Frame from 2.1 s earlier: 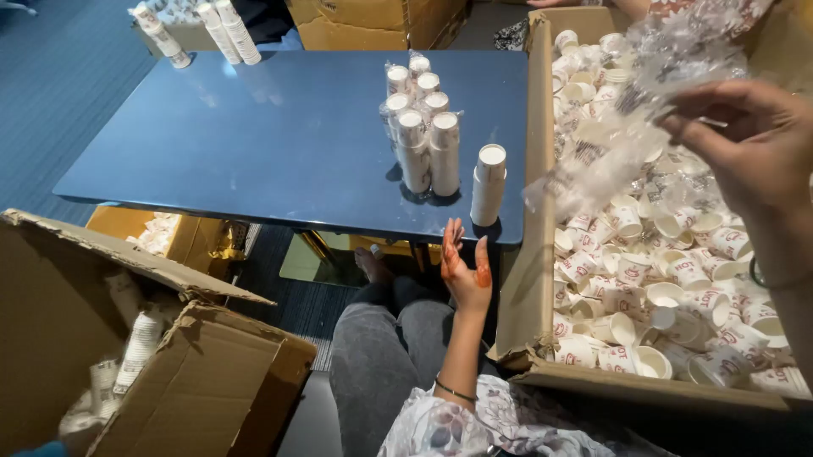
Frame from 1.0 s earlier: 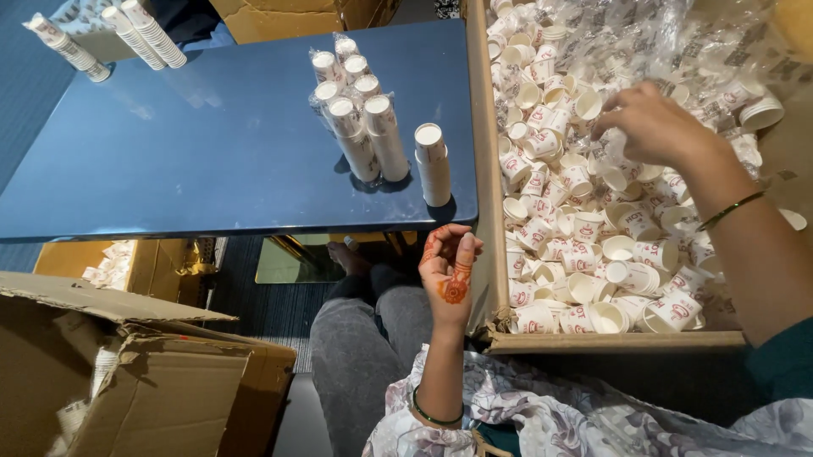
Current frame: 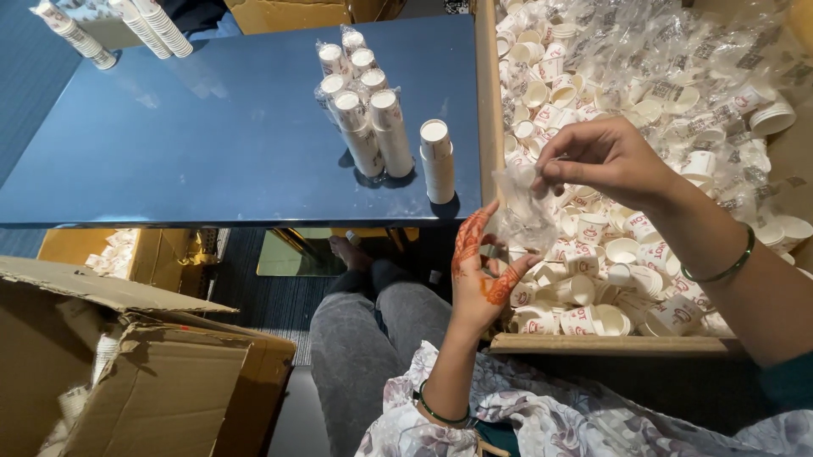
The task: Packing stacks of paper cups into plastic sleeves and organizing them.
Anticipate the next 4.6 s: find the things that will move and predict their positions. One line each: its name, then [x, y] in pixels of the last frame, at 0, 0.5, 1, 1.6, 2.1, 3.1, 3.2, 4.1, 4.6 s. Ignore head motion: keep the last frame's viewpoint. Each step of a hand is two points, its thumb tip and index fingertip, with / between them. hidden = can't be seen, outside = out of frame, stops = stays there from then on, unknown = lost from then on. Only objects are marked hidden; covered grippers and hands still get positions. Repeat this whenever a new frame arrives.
tall stack of paper cups: [437, 161] [437, 161] [437, 161] [437, 161] [437, 161] [437, 161] [437, 161] [429, 167] [412, 209]
clear plastic sleeve: [523, 213] [530, 167] [537, 263] [503, 269] [519, 307] [496, 276] [483, 258] [424, 153] [411, 215]
left hand: [535, 259]/[495, 204] [483, 238]/[479, 244] [474, 253]/[477, 219] [465, 258]/[460, 264] [476, 249]/[462, 257] [446, 247]/[456, 245] [429, 235]/[441, 223] [428, 199]/[422, 184] [432, 214]/[424, 200]
right hand: [555, 173]/[544, 170] [602, 99]/[599, 105] [515, 207]/[503, 209] [524, 201]/[526, 194] [500, 237]/[475, 226] [491, 208]/[488, 214] [478, 188]/[472, 190] [438, 163]/[456, 166] [436, 156]/[433, 167]

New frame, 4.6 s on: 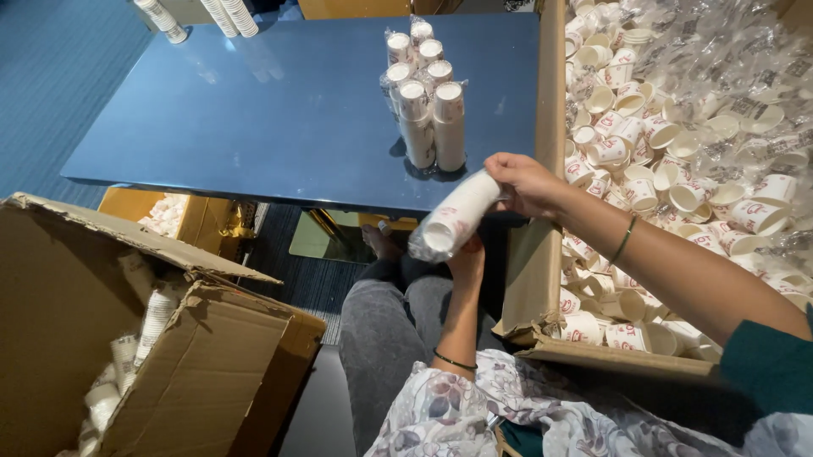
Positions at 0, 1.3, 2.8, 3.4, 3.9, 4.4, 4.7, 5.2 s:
tall stack of paper cups: [460, 213] [544, 336] [492, 336] [489, 365] [504, 256] [426, 192] [428, 134] [443, 116]
clear plastic sleeve: [455, 218] [547, 337] [491, 336] [488, 366] [504, 257] [426, 192] [429, 134] [443, 116]
left hand: [476, 219]/[470, 204] [500, 259]/[512, 264] [415, 275]/[457, 264] [458, 263]/[490, 276] [502, 260]/[491, 217] [465, 192]/[432, 186] [451, 164]/[421, 171] [503, 190]/[467, 171]
right hand: [490, 161]/[485, 171] [551, 222]/[541, 227] [487, 299]/[469, 261] [503, 299]/[510, 311] [547, 201]/[526, 219] [525, 215]/[515, 211] [537, 215]/[535, 209] [609, 181]/[607, 176]

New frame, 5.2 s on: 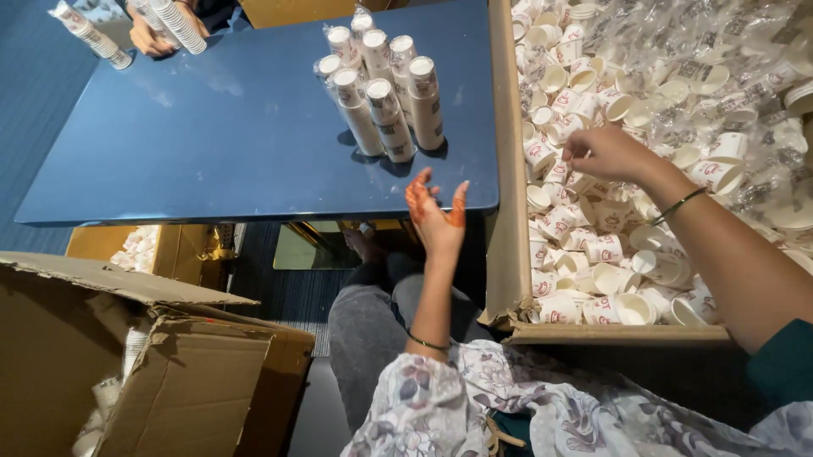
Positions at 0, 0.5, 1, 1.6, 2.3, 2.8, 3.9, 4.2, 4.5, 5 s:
short stack of paper cups: hidden hidden [564, 210] [570, 216] [539, 202] [530, 215] [552, 229] [601, 256] [588, 262] [555, 257]
few nested paper cups: hidden hidden hidden hidden [564, 155] [535, 207] hidden hidden hidden hidden
left hand: [465, 183]/[429, 169] [573, 227]/[562, 183] [574, 216]/[559, 190] [566, 224]/[557, 197] [543, 211]/[533, 180] [532, 215]/[513, 188] [555, 239]/[551, 207] [599, 272]/[595, 238] [593, 270]/[581, 244] [565, 266]/[541, 230]
right hand: [570, 161]/[567, 156] [550, 225]/[546, 209] [588, 189]/[590, 202] [572, 262]/[555, 249] [582, 166]/[546, 160] [541, 243]/[520, 193] [595, 215]/[599, 222] [572, 264]/[540, 240] [582, 266]/[542, 253] [581, 242]/[535, 207]

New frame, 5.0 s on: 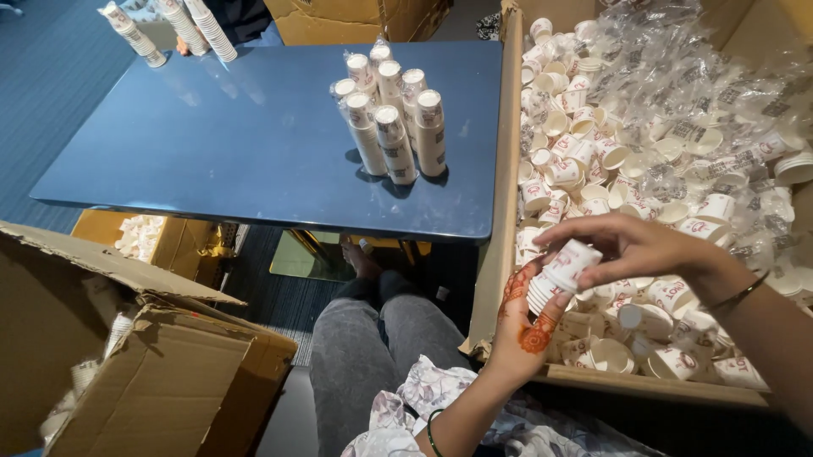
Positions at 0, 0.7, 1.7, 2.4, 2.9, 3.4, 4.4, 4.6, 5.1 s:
short stack of paper cups: [554, 287] [546, 281] [546, 277] [545, 278] [566, 286] [544, 285] [520, 278] [519, 272] [528, 279]
white paper cup with red print: [572, 264] [555, 268] [555, 265] [554, 266] [579, 277] hidden hidden hidden hidden
white paper cup with red print: hidden hidden [582, 220] [603, 200] [583, 229] [562, 244] [524, 263] hidden hidden
white paper cup with red print: hidden hidden hidden [561, 202] [539, 219] [526, 231] [532, 226] [523, 249] [536, 263]
left hand: [563, 296]/[542, 259] [547, 292]/[538, 260] [549, 287]/[542, 258] [547, 287]/[539, 258] [566, 298]/[555, 269] [547, 285]/[546, 260] [512, 280]/[508, 257] [509, 279]/[503, 256] [523, 286]/[517, 259]
right hand: [581, 274]/[539, 236] [566, 361]/[556, 357] [566, 237]/[553, 216] [628, 183]/[571, 192] [578, 237]/[554, 215] [594, 237]/[539, 219] [618, 275]/[548, 250] [584, 292]/[539, 272] [557, 257]/[558, 233]

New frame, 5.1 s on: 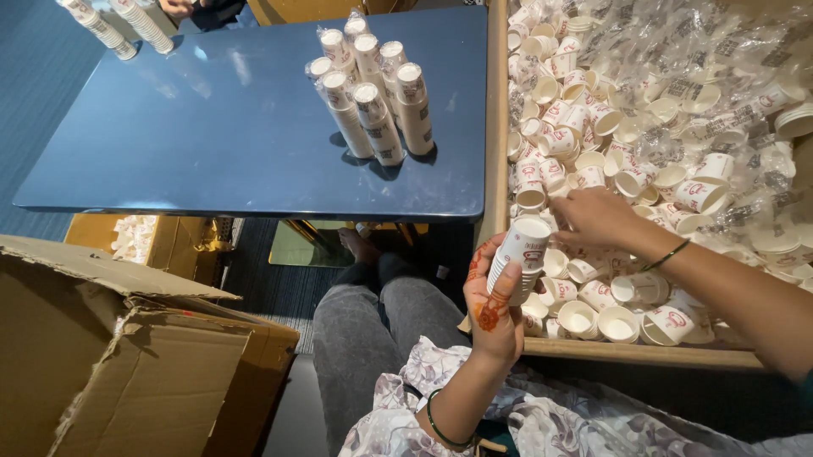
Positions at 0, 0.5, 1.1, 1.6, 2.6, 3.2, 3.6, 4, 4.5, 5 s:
short stack of paper cups: [518, 259] [522, 254] [533, 271] [565, 284] [543, 277] [579, 290] [566, 291] [560, 293] [552, 290] [540, 286]
white paper cup with red print: hidden [560, 175] [531, 242] [575, 258] hidden hidden hidden hidden hidden hidden
white paper cup with red print: hidden hidden hidden hidden [545, 243] [595, 279] hidden hidden hidden hidden
white paper cup with red print: hidden hidden hidden hidden hidden [612, 247] [577, 267] [572, 267] [562, 262] hidden
white paper cup with red print: hidden hidden hidden hidden hidden hidden hidden hidden [560, 192] [552, 248]
left hand: [513, 267]/[507, 238] [527, 261]/[517, 227] [542, 270]/[528, 238] [571, 285]/[567, 265] [537, 275]/[522, 252] [582, 313]/[568, 272] [571, 298]/[563, 262] [568, 296]/[560, 269] [553, 289]/[551, 260] [540, 284]/[539, 252]
right hand: [551, 232]/[552, 207] [583, 164]/[573, 158] [554, 239]/[527, 218] [549, 247]/[544, 214] [568, 258]/[551, 221] [607, 259]/[556, 239] [566, 205]/[519, 231] [563, 267]/[544, 256] [562, 210]/[556, 200] [566, 220]/[559, 224]

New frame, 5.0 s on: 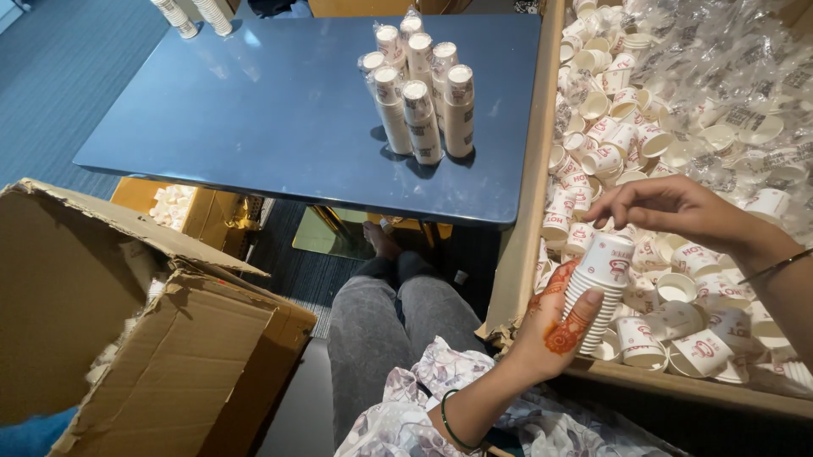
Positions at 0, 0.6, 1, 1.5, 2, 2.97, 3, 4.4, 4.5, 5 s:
short stack of paper cups: [594, 294] [610, 304] [614, 300] [593, 300] [593, 282] [586, 285] [586, 284] [616, 303] [617, 301] [599, 282]
white paper cup with red print: [607, 258] [627, 272] [635, 270] [606, 266] hidden hidden hidden hidden hidden hidden
white paper cup with red print: hidden hidden [598, 235] [621, 233] [601, 245] [592, 246] [592, 245] [642, 270] hidden hidden
white paper cup with red print: hidden hidden hidden hidden hidden hidden hidden [672, 242] [650, 253] [612, 240]
left hand: [597, 292]/[595, 259] [612, 302]/[613, 279] [609, 299]/[611, 278] [579, 284]/[588, 264] [587, 283]/[583, 244] [576, 283]/[576, 248] [577, 283]/[577, 249] [619, 301]/[619, 276] [617, 299]/[612, 269] [593, 287]/[591, 240]
right hand: [624, 231]/[614, 234] [599, 280]/[591, 270] [615, 238]/[630, 239] [685, 238]/[682, 245] [618, 237]/[617, 209] [628, 189]/[619, 197] [633, 180]/[627, 185] [659, 272]/[632, 256] [640, 298]/[611, 274] [679, 179]/[621, 187]

